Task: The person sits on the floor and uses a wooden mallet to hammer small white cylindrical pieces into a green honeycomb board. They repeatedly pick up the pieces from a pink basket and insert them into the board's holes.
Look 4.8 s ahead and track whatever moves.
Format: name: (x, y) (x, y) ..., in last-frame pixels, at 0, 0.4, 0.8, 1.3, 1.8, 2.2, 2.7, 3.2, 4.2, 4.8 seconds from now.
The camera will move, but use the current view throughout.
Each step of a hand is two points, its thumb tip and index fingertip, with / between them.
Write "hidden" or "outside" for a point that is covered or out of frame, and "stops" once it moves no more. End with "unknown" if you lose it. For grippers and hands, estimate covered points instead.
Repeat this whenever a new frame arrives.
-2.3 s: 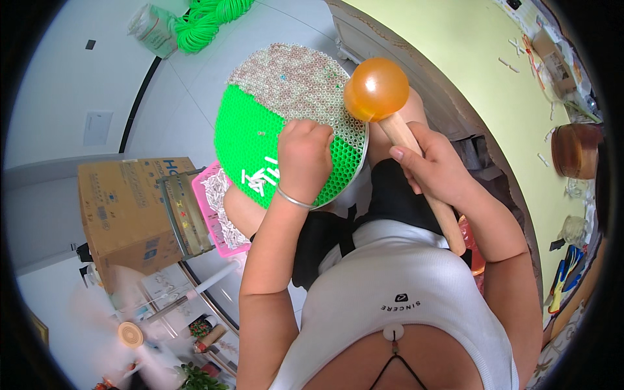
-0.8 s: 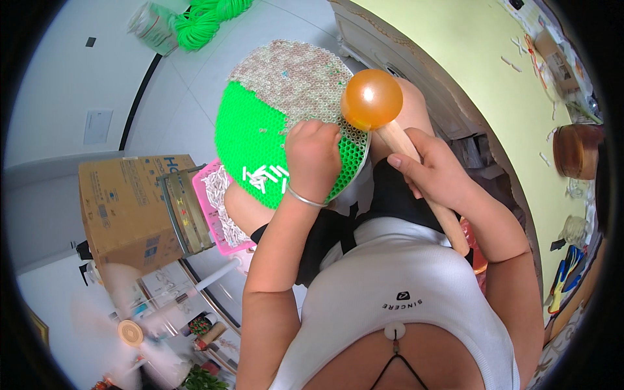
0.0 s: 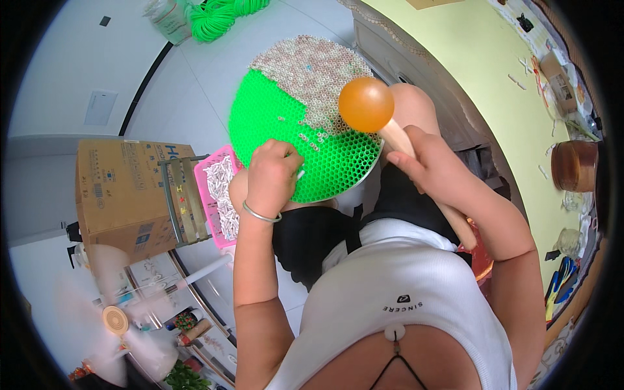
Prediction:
wooden mallet with orange head: (392, 135) (408, 132) (406, 138) (399, 140) (405, 133) (401, 134) (387, 147) (398, 138) (382, 143) (395, 144)
left hand: (294, 165)/(300, 157) (344, 136)/(343, 131) (348, 132)/(346, 127) (328, 135)/(325, 125) (298, 155)/(299, 145) (342, 135)/(342, 130) (288, 154)/(289, 144) (314, 149)/(314, 144) (279, 161)/(280, 151) (315, 157)/(313, 151)
right hand: (389, 158)/(402, 154) (402, 149)/(408, 156) (401, 158)/(407, 161) (394, 163)/(403, 163) (398, 151)/(407, 155) (396, 152)/(402, 157) (385, 167)/(395, 156) (393, 156)/(402, 160) (381, 166)/(391, 159) (390, 162)/(394, 162)

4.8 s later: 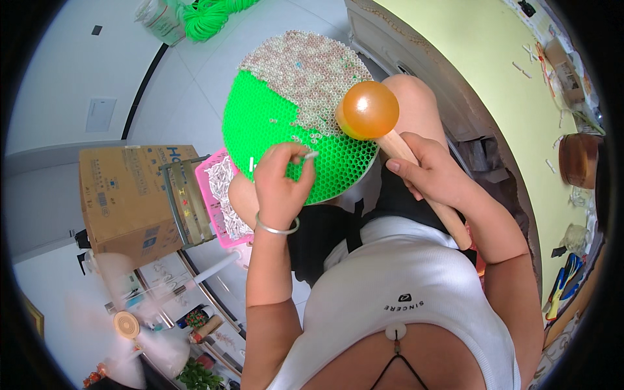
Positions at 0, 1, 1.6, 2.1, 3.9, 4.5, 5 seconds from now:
wooden mallet with orange head: (392, 144) (388, 145) (374, 147) (408, 134) (389, 143) (377, 146) (375, 143)
left hand: (309, 161)/(306, 155) (325, 138)/(326, 135) (269, 164)/(268, 155) (316, 143)/(315, 136) (314, 145)/(312, 139) (320, 141)/(318, 133) (273, 178)/(271, 167)
right hand: (387, 165)/(391, 163) (382, 166)/(390, 165) (371, 168)/(379, 166) (401, 153)/(409, 160) (384, 163)/(392, 165) (373, 169)/(384, 168) (372, 165)/(386, 165)

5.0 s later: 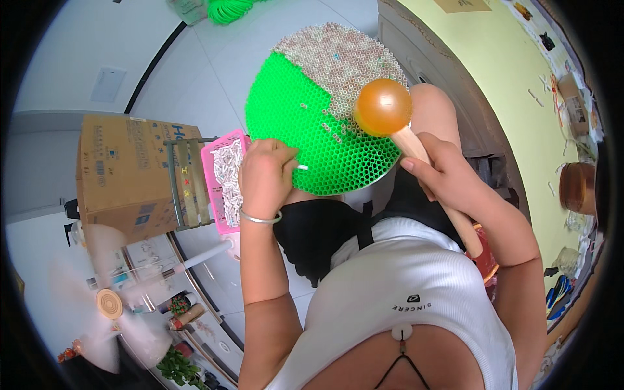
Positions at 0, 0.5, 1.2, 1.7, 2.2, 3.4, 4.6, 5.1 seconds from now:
wooden mallet with orange head: (406, 141) (418, 142) (388, 150) (410, 139) (409, 137) (410, 138) (398, 137) (415, 139)
left hand: (293, 163)/(293, 152) (332, 145)/(333, 137) (284, 137)/(282, 130) (288, 162)/(289, 152) (345, 138)/(344, 132) (335, 138)/(335, 131) (275, 141)/(273, 135) (341, 140)/(343, 135)
right hand: (402, 161)/(411, 164) (411, 159)/(414, 166) (389, 176)/(397, 163) (405, 160)/(409, 163) (406, 158)/(410, 160) (406, 157)/(412, 161) (394, 161)/(404, 159) (412, 159)/(416, 162)

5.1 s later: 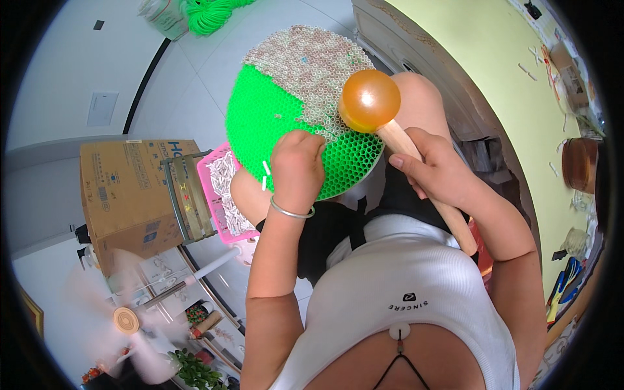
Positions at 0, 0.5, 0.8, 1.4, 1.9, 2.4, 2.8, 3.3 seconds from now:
wooden mallet with orange head: (393, 136) (351, 165) (386, 125) (388, 130) (379, 138) (383, 139) (405, 134) (406, 135)
small white cylindrical piece: (264, 183) (264, 183) (264, 183) (264, 183) (264, 183) (267, 165) stops
small white cylindrical piece: (266, 168) (266, 168) (266, 168) (266, 168) (316, 135) hidden hidden hidden
left hand: (320, 145)/(321, 140) (271, 177)/(262, 167) (324, 161)/(334, 154) (322, 145)/(321, 140) (316, 145)/(312, 137) (267, 172)/(266, 168) (264, 176)/(261, 171) (268, 163)/(263, 165)
right hand: (390, 158)/(398, 159) (359, 189)/(368, 174) (380, 145)/(391, 147) (382, 150)/(391, 148) (374, 160)/(386, 159) (379, 163)/(388, 159) (400, 154)/(407, 157) (398, 154)/(400, 151)

